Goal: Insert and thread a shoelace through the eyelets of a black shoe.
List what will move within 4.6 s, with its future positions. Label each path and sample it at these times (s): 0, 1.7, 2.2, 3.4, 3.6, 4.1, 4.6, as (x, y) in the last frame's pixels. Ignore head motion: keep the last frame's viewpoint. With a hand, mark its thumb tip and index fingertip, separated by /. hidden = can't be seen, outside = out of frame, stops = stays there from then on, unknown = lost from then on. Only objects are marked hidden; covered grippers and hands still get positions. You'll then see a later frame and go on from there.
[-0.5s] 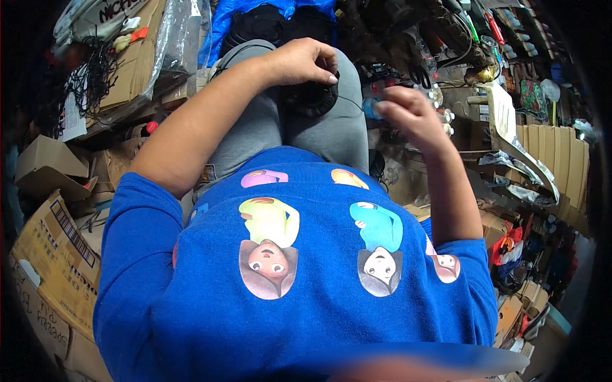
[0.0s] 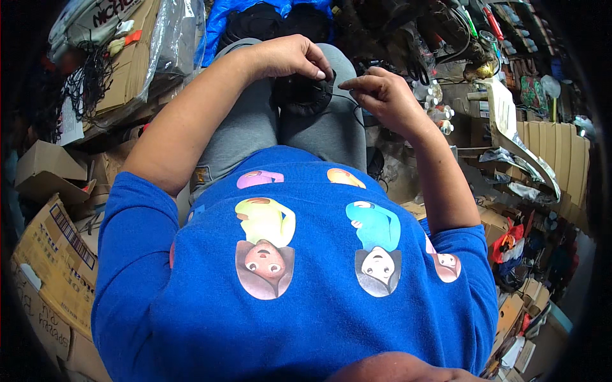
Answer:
black shoelace: (346, 97) (317, 89) (322, 93) (329, 90) (324, 91) (335, 90) (342, 75)
left hand: (320, 78)/(328, 74) (286, 96)/(293, 90) (293, 97)/(306, 89) (297, 91)/(306, 79) (315, 96)/(316, 90) (299, 90)/(300, 83) (306, 88)/(307, 84)
right hand: (359, 98)/(346, 86) (347, 110)/(334, 92) (344, 115)/(332, 98) (337, 97)/(330, 86) (330, 97)/(330, 92) (345, 100)/(346, 98) (364, 68)/(365, 62)

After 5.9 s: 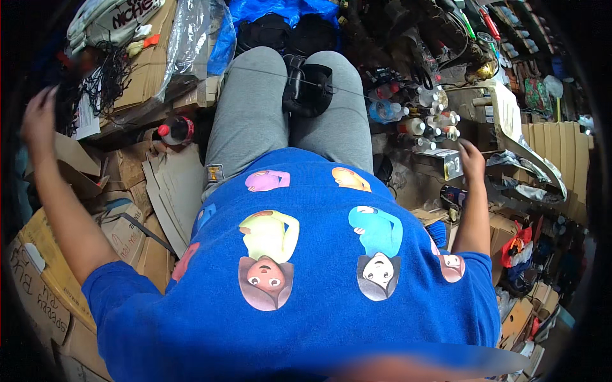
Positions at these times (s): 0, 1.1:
black shoelace: (346, 92) (334, 94)
black shoe: (308, 88) (309, 101)
left hand: (52, 88)/(47, 85) (321, 93)/(330, 88)
right hand: (458, 145)/(459, 139) (345, 106)/(340, 96)

